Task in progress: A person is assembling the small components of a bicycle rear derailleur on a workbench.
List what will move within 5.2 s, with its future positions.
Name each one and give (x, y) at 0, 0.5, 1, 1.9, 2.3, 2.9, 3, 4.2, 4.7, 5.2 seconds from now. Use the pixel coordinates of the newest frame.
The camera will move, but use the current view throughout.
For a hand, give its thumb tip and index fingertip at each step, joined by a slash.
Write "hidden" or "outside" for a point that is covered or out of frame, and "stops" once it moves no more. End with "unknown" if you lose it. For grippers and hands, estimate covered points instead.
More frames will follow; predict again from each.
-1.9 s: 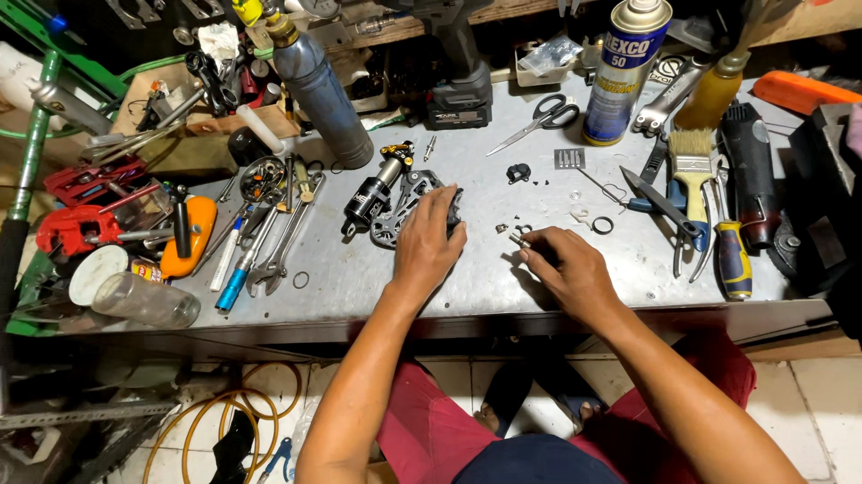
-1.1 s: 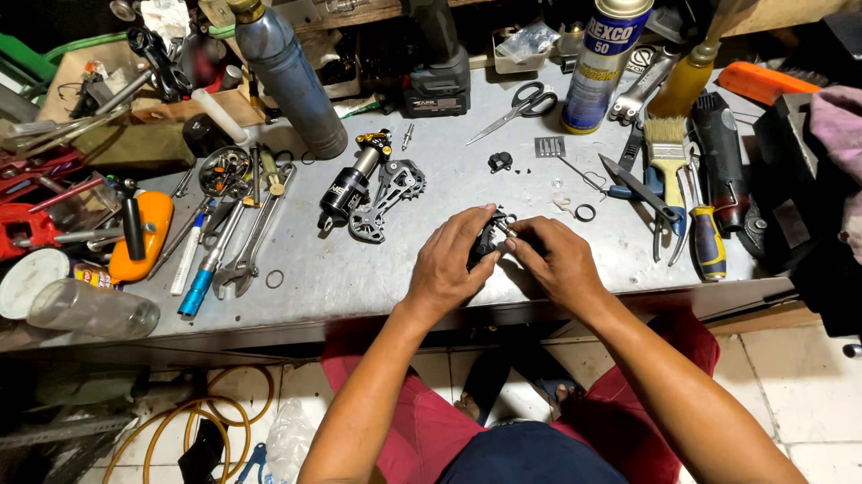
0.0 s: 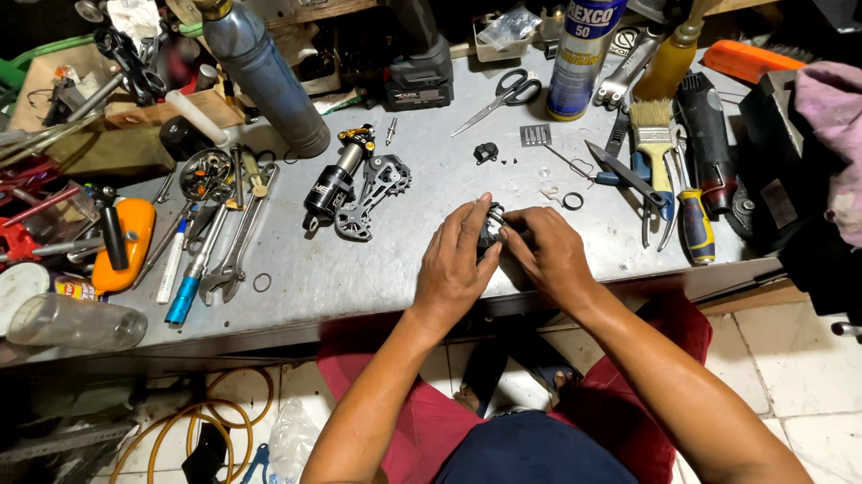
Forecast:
left hand: (496, 244)/(489, 196) (501, 242)/(493, 198) (502, 238)/(494, 198) (505, 253)/(486, 200) (508, 256)/(493, 205) (508, 246)/(499, 207) (508, 246)/(501, 207) (505, 247)/(502, 211) (505, 250)/(504, 213) (489, 248)/(490, 210)
right hand: (505, 228)/(508, 221) (506, 228)/(511, 217) (506, 223)/(514, 222) (509, 227)/(502, 200) (510, 229)/(502, 202) (507, 229)/(514, 222) (508, 229)/(514, 225) stops

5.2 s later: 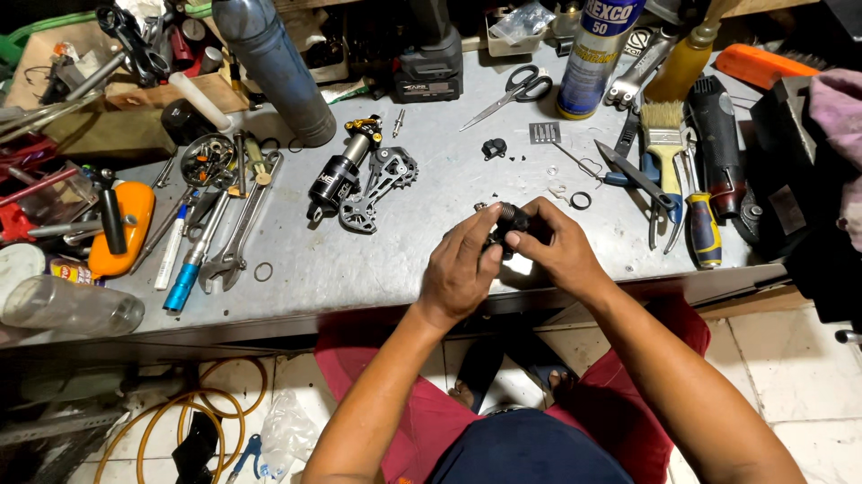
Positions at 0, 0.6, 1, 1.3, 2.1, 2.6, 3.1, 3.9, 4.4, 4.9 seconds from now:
black derailleur body: (502, 233) (488, 247) (486, 245) (485, 245) (498, 237) (497, 238) (490, 242) (478, 235) stops
small metal clutch band: hidden hidden hidden hidden hidden hidden (507, 224) (520, 217) (504, 236) (411, 262)
short metal cylindrical sleeve: hidden (466, 195) (458, 197) (453, 199) (440, 202) stops
left hand: (497, 244)/(500, 206) (458, 209)/(468, 183) (447, 206)/(457, 195) (455, 207)/(453, 202) (517, 250)/(503, 205) (514, 246)/(500, 204) (501, 244)/(483, 203) (484, 257)/(476, 220) (480, 261)/(470, 224) (413, 272)/(415, 253)
right hand: (507, 236)/(517, 226) (511, 236)/(519, 227) (509, 235)/(519, 226) (510, 234)/(519, 227) (517, 225)/(518, 227) (519, 223)/(514, 231) (524, 225)/(518, 234) (525, 216)/(511, 225) (504, 244)/(507, 226) (416, 269)/(420, 252)

